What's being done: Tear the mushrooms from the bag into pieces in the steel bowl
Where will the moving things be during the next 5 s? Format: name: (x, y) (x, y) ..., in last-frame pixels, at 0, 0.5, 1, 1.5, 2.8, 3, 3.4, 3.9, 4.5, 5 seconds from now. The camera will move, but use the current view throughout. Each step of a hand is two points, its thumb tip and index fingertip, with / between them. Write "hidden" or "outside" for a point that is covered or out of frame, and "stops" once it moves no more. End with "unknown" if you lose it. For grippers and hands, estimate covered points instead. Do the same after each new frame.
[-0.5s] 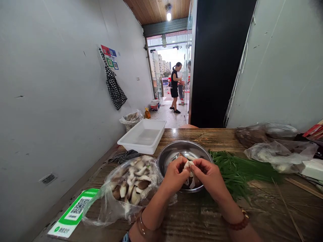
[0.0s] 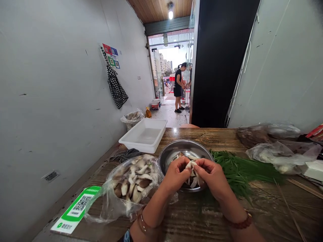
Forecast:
clear plastic bag of mushrooms: (133, 184) (133, 184) (133, 184) (133, 184) (133, 184) (140, 188) (138, 192) (131, 189) (123, 193) (126, 192)
left hand: (193, 169)/(190, 170) (192, 165)/(187, 167) (189, 162)/(193, 160) (172, 160)/(175, 157) (141, 182)/(143, 180) (139, 179)/(142, 177) (138, 179)/(142, 174) (138, 181)/(141, 180) (135, 186)/(144, 180) (132, 181)/(141, 171)
right hand: (193, 165)/(193, 169) (196, 164)/(197, 167) (199, 161)/(195, 156) (199, 161)/(197, 156) (192, 170)/(189, 170) (192, 173)/(192, 179) (197, 170)/(192, 167) (121, 240)/(109, 229) (138, 185)/(137, 176) (138, 190)/(133, 184)

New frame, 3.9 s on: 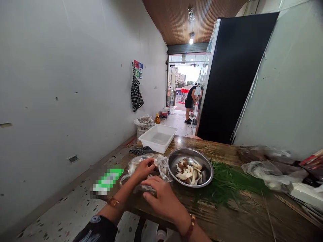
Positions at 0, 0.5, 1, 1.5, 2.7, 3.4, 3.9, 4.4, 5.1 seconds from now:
clear plastic bag of mushrooms: (149, 171) (144, 172) (145, 173) (149, 170) (151, 163) stops
left hand: (155, 166)/(156, 167) (152, 169)/(158, 167) (148, 166)/(156, 162) (154, 156)/(158, 152) (188, 158)/(187, 159) (187, 161)/(188, 161) (188, 165)/(189, 165) (188, 164)/(188, 166) (188, 164)/(189, 163)
right hand: (150, 190)/(144, 182) (155, 169)/(154, 163) (154, 172)/(150, 168) (153, 181)/(151, 177) (192, 160)/(190, 154) (189, 161)/(189, 160) (191, 163)/(190, 164) stops

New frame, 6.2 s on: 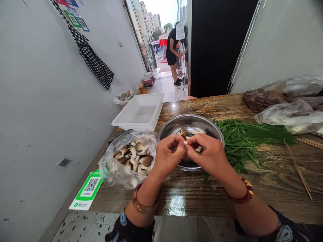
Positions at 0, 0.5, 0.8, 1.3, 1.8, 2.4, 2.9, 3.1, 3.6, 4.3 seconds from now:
oyster mushroom: hidden hidden hidden hidden hidden hidden hidden hidden (129, 151) (189, 133)
left hand: (182, 145)/(185, 145) (184, 146)/(184, 145) (183, 148)/(185, 146) (185, 146)/(184, 145) (184, 149)/(184, 149) (174, 142)/(175, 140) (127, 161)/(136, 155) (131, 159)/(139, 158) (129, 152)/(131, 152) (193, 137)/(189, 134)
right hand: (189, 145)/(186, 149) (186, 146)/(183, 144) (187, 147)/(184, 145) (187, 148)/(185, 144) (189, 151)/(187, 149) (193, 141)/(192, 134) (195, 139)/(192, 133) stops

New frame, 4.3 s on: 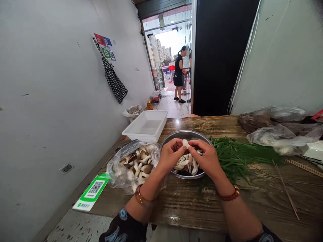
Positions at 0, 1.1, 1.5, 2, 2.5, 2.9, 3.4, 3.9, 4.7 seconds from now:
oyster mushroom: (186, 145) (183, 153) (182, 154) (182, 154) (181, 155) (184, 153) (183, 151) (183, 154) hidden
left hand: (188, 148)/(186, 146) (182, 156)/(182, 157) (181, 157)/(182, 159) (181, 156)/(182, 156) (179, 156)/(181, 157) (181, 151)/(183, 151) (181, 155)/(181, 154) (181, 158)/(183, 158) (178, 152)/(178, 145)
right hand: (189, 148)/(186, 145) (185, 155)/(186, 158) (185, 157)/(186, 159) (186, 156)/(185, 158) (184, 156)/(184, 159) (185, 153)/(185, 156) (185, 156)/(183, 151) (186, 158)/(184, 156) (190, 151)/(191, 143)

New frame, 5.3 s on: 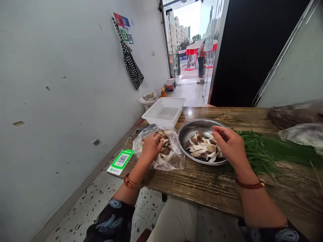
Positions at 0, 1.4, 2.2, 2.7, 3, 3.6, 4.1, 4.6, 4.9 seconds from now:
oyster mushroom: hidden (198, 130) (199, 137) (201, 137) (200, 138) (198, 138) (200, 136) (196, 137) (200, 139)
left hand: (163, 141)/(163, 142) (199, 132)/(199, 133) (198, 140)/(199, 142) (199, 140)/(200, 140) stops
right hand: (214, 133)/(212, 129) (203, 137)/(200, 131) (201, 139)/(200, 140) stops

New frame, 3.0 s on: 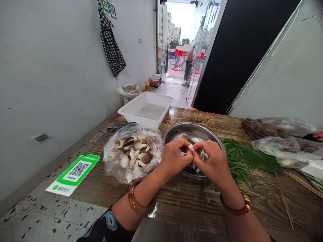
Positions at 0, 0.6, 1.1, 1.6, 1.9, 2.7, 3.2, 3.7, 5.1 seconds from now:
left hand: (189, 151)/(191, 152) (189, 150)/(191, 153) (190, 148)/(191, 147) (188, 149)/(191, 150) (191, 150)/(191, 150) (193, 152)/(192, 148) (192, 153)/(191, 150) (186, 145)/(186, 138) (142, 141)/(144, 137)
right hand: (195, 151)/(193, 152) (193, 152)/(192, 153) (194, 149)/(194, 151) (194, 151)/(192, 153) (196, 150)/(193, 153) (195, 151)/(190, 145) (195, 150)/(193, 147) (203, 144)/(202, 137) (205, 143)/(200, 137)

